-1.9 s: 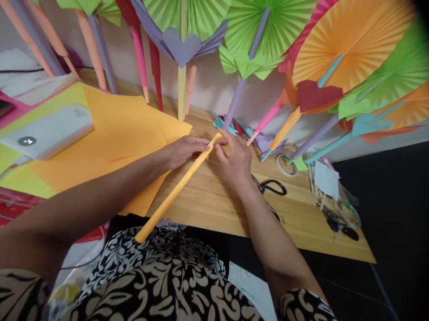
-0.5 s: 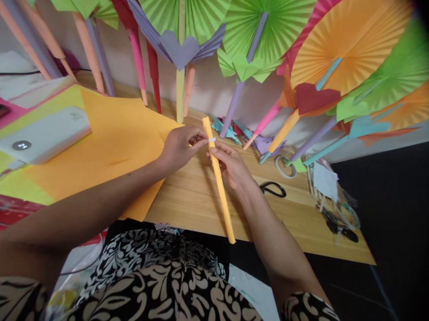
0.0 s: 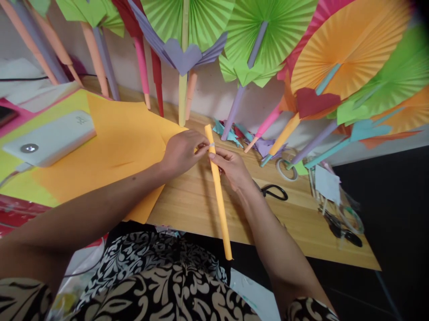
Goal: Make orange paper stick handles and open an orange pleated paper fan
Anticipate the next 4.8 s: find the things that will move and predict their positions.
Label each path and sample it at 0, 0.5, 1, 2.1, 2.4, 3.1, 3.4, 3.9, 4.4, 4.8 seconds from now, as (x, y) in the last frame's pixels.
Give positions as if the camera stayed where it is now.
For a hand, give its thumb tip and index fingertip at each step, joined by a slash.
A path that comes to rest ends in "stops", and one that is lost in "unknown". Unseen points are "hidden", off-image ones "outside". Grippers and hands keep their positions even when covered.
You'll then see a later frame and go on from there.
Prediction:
orange rolled paper stick: (219, 191) (217, 192) (217, 188) (210, 189) (213, 189) (211, 190) (213, 191) (223, 190) (227, 190) (228, 191)

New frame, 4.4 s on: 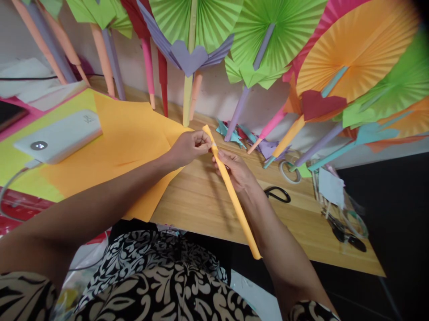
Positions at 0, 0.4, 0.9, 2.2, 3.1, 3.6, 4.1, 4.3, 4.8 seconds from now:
orange rolled paper stick: (231, 191) (232, 191) (231, 189) (218, 185) (221, 180) (220, 186) (216, 186) (215, 188) (212, 190)
left hand: (209, 146)/(208, 148) (210, 145)/(208, 147) (210, 138)/(209, 140) (208, 138)/(204, 146) (217, 140)/(215, 153) (217, 144)/(215, 155) (219, 152)/(215, 157) (219, 153)/(219, 156) (220, 156)/(216, 160)
right hand: (215, 152)/(212, 158) (216, 153)/(213, 156) (219, 149)/(214, 151) (225, 145)/(209, 155) (227, 145)/(224, 149) (215, 149)/(225, 130) (232, 140)/(225, 135) (230, 142)/(227, 143) (225, 145)/(226, 144)

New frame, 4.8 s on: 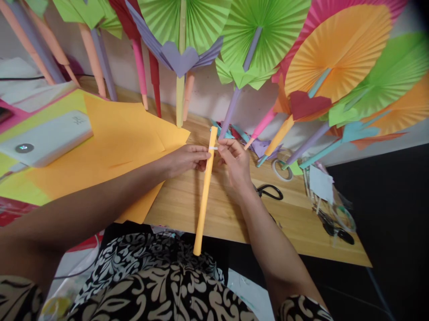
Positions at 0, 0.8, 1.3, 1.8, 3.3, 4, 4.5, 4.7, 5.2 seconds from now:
orange rolled paper stick: (206, 190) (205, 192) (205, 193) (204, 193) (208, 185) (211, 180) (214, 182) (220, 181) (221, 182)
left hand: (213, 156)/(210, 160) (214, 158)/(211, 161) (215, 160)/(213, 162) (214, 161)/(214, 162) (213, 156)/(221, 153) (210, 150)/(215, 147) (211, 149)/(210, 144) (205, 140)/(200, 146) (201, 135)/(200, 147)

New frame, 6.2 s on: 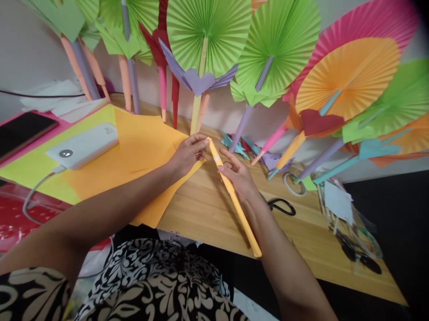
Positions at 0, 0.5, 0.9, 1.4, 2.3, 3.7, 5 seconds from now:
orange rolled paper stick: (233, 196) (228, 199) (231, 190) (230, 191) (217, 198) stops
left hand: (209, 142)/(206, 141) (200, 132)/(198, 129) (215, 142)/(211, 153) (221, 157)/(218, 157) (220, 159)/(215, 163) (220, 159)/(216, 164) (215, 157)/(212, 160)
right hand: (217, 167)/(217, 149) (213, 170)/(214, 150) (224, 161)/(222, 148) (224, 161)/(219, 150) (213, 168)/(216, 146) (215, 167)/(213, 156) (217, 166)/(213, 156)

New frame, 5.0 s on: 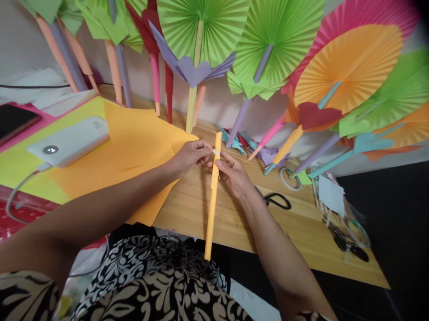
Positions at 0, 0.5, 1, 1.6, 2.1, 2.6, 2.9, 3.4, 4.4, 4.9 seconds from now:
orange rolled paper stick: (214, 195) (218, 194) (218, 193) (217, 195) (225, 189) (217, 198) (208, 189) (209, 193) (202, 196) (204, 195)
left hand: (211, 152)/(209, 155) (212, 151)/(208, 154) (209, 140)/(210, 148) (210, 151)/(208, 156) (213, 143)/(211, 151) (220, 153)/(217, 161) (219, 154)/(213, 159) (219, 158)/(213, 161) (221, 165)/(218, 163) (223, 165)/(220, 164)
right hand: (214, 161)/(210, 151) (215, 160)/(212, 148) (215, 159)/(214, 147) (212, 162)/(212, 145) (219, 157)/(217, 143) (220, 156)/(220, 138) (217, 156)/(216, 142) (228, 151)/(226, 155) (223, 153)/(224, 160) (223, 153)/(225, 160)

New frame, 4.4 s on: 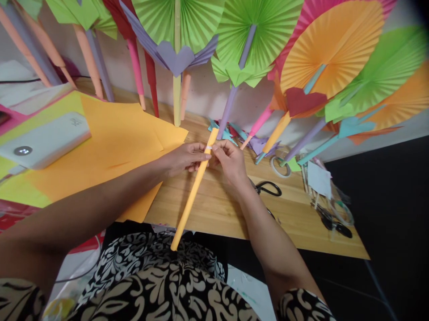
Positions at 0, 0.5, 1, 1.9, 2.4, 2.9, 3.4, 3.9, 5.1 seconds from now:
orange rolled paper stick: (194, 189) (196, 188) (198, 188) (206, 179) (208, 182) (207, 183) (207, 182) (207, 184) (224, 181)
left hand: (212, 157)/(209, 156) (213, 157)/(210, 156) (213, 156)/(213, 155) (208, 146)/(211, 146) (203, 141)/(201, 145) (203, 141)/(200, 147) (203, 143)/(201, 147) (199, 144)/(200, 147) (198, 142)/(198, 145)
right hand: (212, 144)/(214, 152) (212, 145)/(215, 152) (217, 142)/(215, 141) (206, 149)/(208, 131) (203, 153)/(207, 132) (200, 155)/(204, 134) (199, 156)/(203, 134) (200, 155)/(202, 135) (210, 149)/(206, 134)

